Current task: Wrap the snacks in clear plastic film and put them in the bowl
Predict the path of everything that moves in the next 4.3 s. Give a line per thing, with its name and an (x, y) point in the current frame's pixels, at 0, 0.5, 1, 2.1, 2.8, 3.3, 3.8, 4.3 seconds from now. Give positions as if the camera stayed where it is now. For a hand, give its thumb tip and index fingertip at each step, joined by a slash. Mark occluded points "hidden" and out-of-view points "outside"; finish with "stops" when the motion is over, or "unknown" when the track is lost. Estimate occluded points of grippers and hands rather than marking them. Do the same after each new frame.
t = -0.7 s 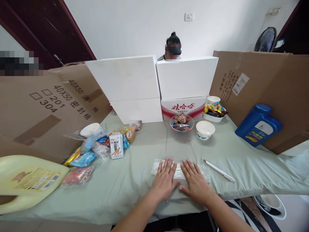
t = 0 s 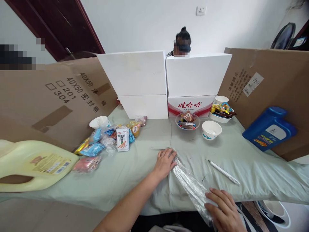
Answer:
clear plastic film sheet: (190, 185) (177, 172) (177, 172) (181, 173) (180, 177) (179, 171) (179, 170) (176, 171)
left hand: (175, 161)/(177, 154) (171, 194)/(173, 173) (176, 194)/(180, 183) (176, 173)/(181, 161) (183, 199)/(183, 194) (173, 169)/(176, 165) (174, 166)/(176, 167) (163, 171)/(167, 165)
right hand: (213, 209)/(206, 207) (185, 178)/(181, 181) (177, 160)/(177, 161) (184, 182)/(182, 170) (191, 195)/(183, 191) (184, 165)/(184, 168) (184, 163)/(184, 164) (174, 187)/(172, 167)

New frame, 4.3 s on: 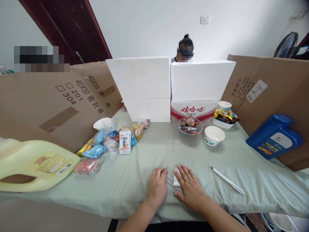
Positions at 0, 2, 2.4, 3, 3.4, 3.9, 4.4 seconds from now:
white snack packet: (125, 142) (129, 140) (179, 176) (176, 182) (181, 183) (175, 175) (175, 174)
clear plastic film sheet: hidden (130, 140) (183, 176) (176, 183) (185, 184) (171, 174) (176, 188)
white utility knife: (227, 180) (227, 180) (209, 180) (214, 179) (216, 179) (231, 186) (231, 186)
left hand: (164, 176)/(168, 171) (132, 146)/(131, 142) (179, 176)/(181, 175) (172, 190)/(175, 183) (174, 183)/(173, 171) (152, 165)/(154, 164) (158, 208)/(163, 210)

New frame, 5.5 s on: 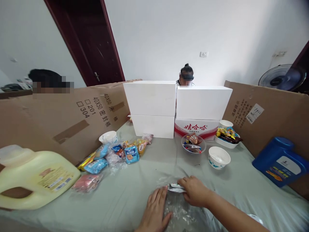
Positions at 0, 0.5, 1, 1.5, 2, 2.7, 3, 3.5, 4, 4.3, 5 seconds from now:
white snack packet: (177, 188) (192, 130) (194, 142) stops
clear plastic film sheet: (182, 206) (186, 205) (180, 220) (174, 208) (178, 208) (178, 201) (179, 201) (178, 198) (179, 198) (179, 202) (183, 205)
left hand: (167, 211)/(167, 188) (163, 219)/(167, 198) (162, 215)/(166, 191) (152, 222)/(156, 202) (153, 205)/(153, 211) (153, 184)/(154, 178) (153, 185)/(154, 184) (155, 185)/(157, 186) (154, 181)/(154, 183) (158, 186)/(151, 178) (174, 207)/(178, 203)
right hand: (185, 195)/(178, 187) (196, 137)/(193, 130) (181, 194)/(176, 190) outside/(190, 200) (207, 216)/(203, 220) (203, 192)/(202, 188) (204, 191)/(203, 194) (200, 189)/(200, 194) (203, 188)/(203, 185) (206, 191)/(205, 185) (204, 195)/(204, 187)

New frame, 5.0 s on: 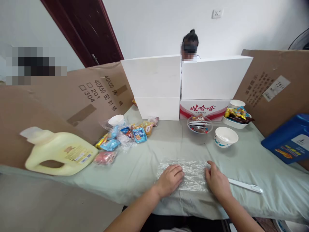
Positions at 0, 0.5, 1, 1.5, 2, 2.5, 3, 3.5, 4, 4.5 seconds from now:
clear plastic film sheet: (188, 176) (184, 176) (187, 175) (188, 171) (187, 169) (186, 171) (187, 170) (188, 177) (201, 191) (196, 175)
left hand: (180, 177)/(184, 175) (178, 180)/(183, 165) (163, 190)/(167, 182) (162, 173)/(164, 175) (160, 179)/(164, 182) (163, 162)/(163, 162) (182, 174)/(184, 164) (178, 175)/(176, 171) (191, 188)/(198, 186) (191, 197)/(198, 189)
right hand: (208, 169)/(208, 162) (189, 183)/(187, 167) (211, 202)/(205, 192) (216, 178)/(212, 179) (215, 176)/(211, 176) (210, 168)/(208, 168) (187, 182)/(186, 165) (212, 203)/(210, 185) (216, 225)/(211, 227) (199, 166)/(198, 164)

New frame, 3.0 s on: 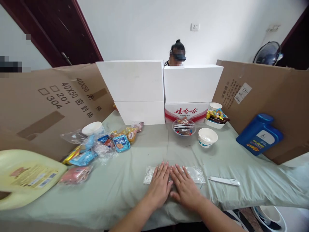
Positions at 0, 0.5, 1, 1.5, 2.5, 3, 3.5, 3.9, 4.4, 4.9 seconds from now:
clear plastic film sheet: (174, 175) (175, 182) (187, 195) (182, 179) (187, 182) (183, 179) (185, 175) (180, 172) (180, 174) (184, 173)
left hand: (169, 180)/(170, 168) (164, 182)/(163, 177) (178, 193)/(184, 189) (178, 203)/(184, 193) (185, 183)/(188, 172) (176, 164)/(178, 160) (176, 185)/(185, 182) (175, 185)/(185, 180) (179, 188)/(185, 188) (181, 182)/(183, 182)
right hand: (174, 188)/(172, 170) (198, 204)/(195, 187) (201, 228)/(197, 231) (185, 169)/(184, 167) (195, 190)/(190, 180) (190, 204)/(183, 193) (190, 181)/(186, 182) (185, 168)/(184, 170) (183, 168)/(183, 169) (188, 162)/(191, 162)

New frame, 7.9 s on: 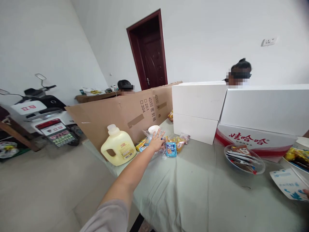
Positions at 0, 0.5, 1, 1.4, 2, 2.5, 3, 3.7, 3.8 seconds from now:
red and blue snack packet: (160, 143) (162, 153) (165, 166) (222, 207) (229, 208) (230, 213) (222, 205) stops
clear plastic film sheet: hidden hidden (164, 165) (219, 206) (226, 230) (223, 224) (222, 225) (219, 226) (218, 225)
left hand: (163, 147)/(164, 144) (165, 142)/(164, 139) (167, 157)/(166, 158) (211, 196)/(215, 192) (227, 231)/(228, 228) (224, 219)/(231, 207) (212, 208)/(219, 202) (216, 214)/(221, 213) (216, 213)/(221, 214)

